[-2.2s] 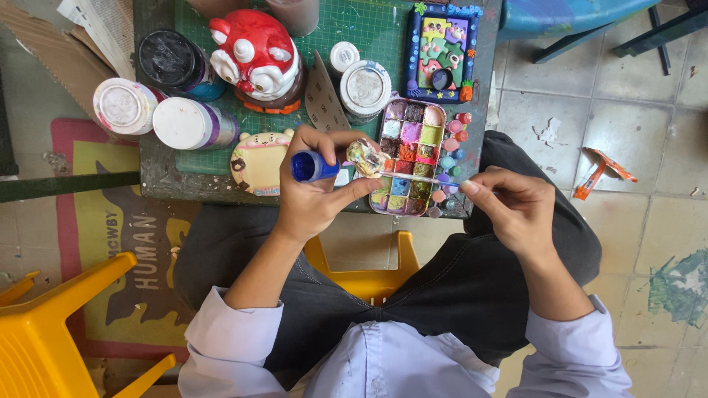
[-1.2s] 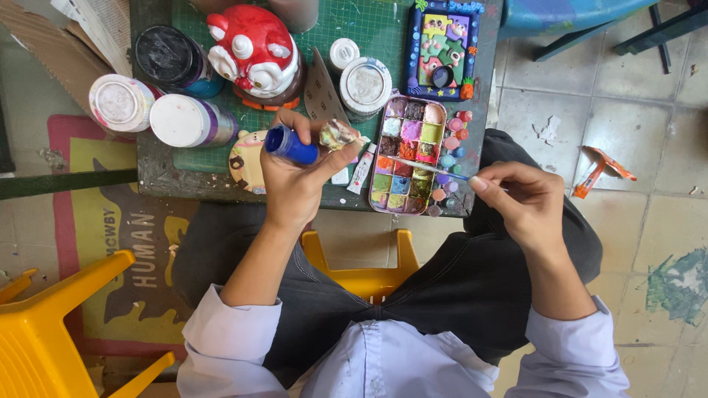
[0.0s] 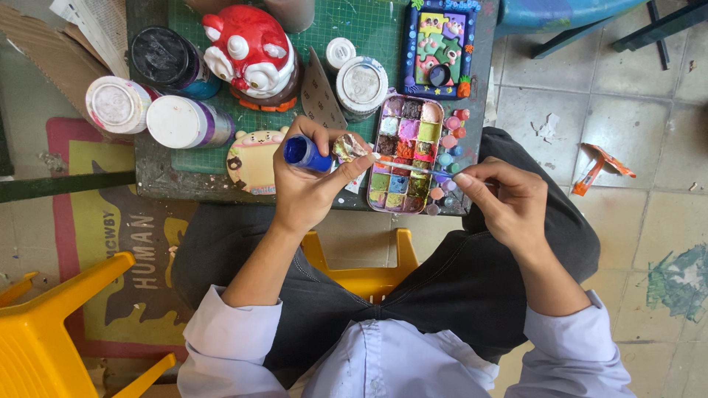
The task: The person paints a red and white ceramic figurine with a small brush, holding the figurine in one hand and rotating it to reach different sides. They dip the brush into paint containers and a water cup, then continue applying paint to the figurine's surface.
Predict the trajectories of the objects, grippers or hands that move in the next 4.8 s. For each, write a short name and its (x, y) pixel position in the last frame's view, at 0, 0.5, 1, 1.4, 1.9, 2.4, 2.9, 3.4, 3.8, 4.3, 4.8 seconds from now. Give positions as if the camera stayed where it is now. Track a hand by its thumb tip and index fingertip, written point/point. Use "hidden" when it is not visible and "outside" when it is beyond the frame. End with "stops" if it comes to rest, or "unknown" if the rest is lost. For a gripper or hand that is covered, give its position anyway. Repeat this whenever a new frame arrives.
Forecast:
small blue paint jar: (306, 154) (308, 156) (303, 153) (347, 151) (353, 166) (365, 180) (365, 180) stops
thin blue-handled paintbrush: (436, 172) (436, 175) (444, 170) (476, 143) (486, 168) (456, 214) (442, 222) (441, 217) (430, 208) (438, 199) (454, 186)
crumpled paint-stained tissue: (351, 147) (351, 149) (346, 147) (361, 145) (363, 134) stops
left hand: (367, 162)/(328, 150) (367, 164)/(328, 153) (361, 159)/(322, 149) (354, 158)/(343, 136) (375, 158)/(355, 147) (357, 181)/(365, 162) (358, 181)/(363, 164) (361, 184)/(366, 162) (361, 186)/(367, 163) (366, 189)/(370, 166) (368, 186)/(369, 160)
right hand: (459, 181)/(460, 177) (459, 185)/(461, 179) (462, 185)/(468, 176) (491, 165)/(492, 162) (521, 165)/(523, 168) (500, 244)/(491, 221) (472, 248)/(467, 228) (459, 243)/(459, 224) (438, 229)/(445, 214) (466, 202)/(460, 199) (512, 192)/(494, 188)

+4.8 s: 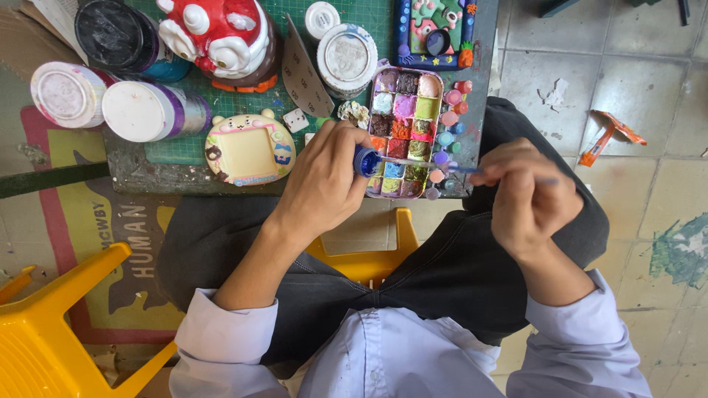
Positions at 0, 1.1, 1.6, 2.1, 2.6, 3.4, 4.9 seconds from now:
small blue paint jar: (365, 161) (360, 157) (338, 133) (352, 153) (357, 166) stops
thin blue-handled paintbrush: (456, 168) (469, 152) (461, 134) (490, 155) (428, 186) (438, 179) (424, 201)
left hand: (363, 170)/(362, 143) (359, 161)/(356, 140) (339, 140)/(330, 118) (341, 163)/(357, 135) (347, 170)/(366, 140) stops
right hand: (519, 174)/(499, 169) (537, 142)/(513, 153) (498, 131)/(487, 132) (554, 151)/(531, 150) (454, 196)/(451, 187) (479, 180)/(467, 173) (445, 219)/(442, 204)

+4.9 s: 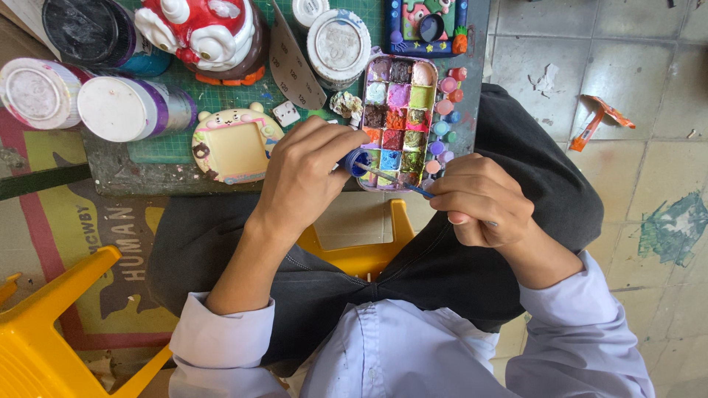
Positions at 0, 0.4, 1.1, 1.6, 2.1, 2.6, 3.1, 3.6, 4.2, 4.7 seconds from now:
small blue paint jar: (355, 161) (351, 155) (335, 142) (338, 144) (341, 146) (343, 146) (342, 148) stops
thin blue-handled paintbrush: (423, 192) (445, 196) (433, 117) (431, 120) (436, 112) (439, 121) (430, 123) (431, 121) (419, 126) (409, 125)
left hand: (344, 167)/(363, 133) (342, 164)/(356, 129) (337, 156)/(335, 127) (340, 160)/(339, 127) (342, 158)/(339, 131) (343, 161)/(341, 129) (343, 162)/(341, 132) stops
right hand: (445, 211)/(440, 195) (490, 229)/(478, 204) (449, 108)/(446, 112) (439, 111)/(438, 116) (439, 108)/(451, 107) (449, 116)/(454, 119) (437, 121)/(443, 121) (433, 121)/(439, 124) (425, 122)/(434, 121) (415, 125)/(423, 121)

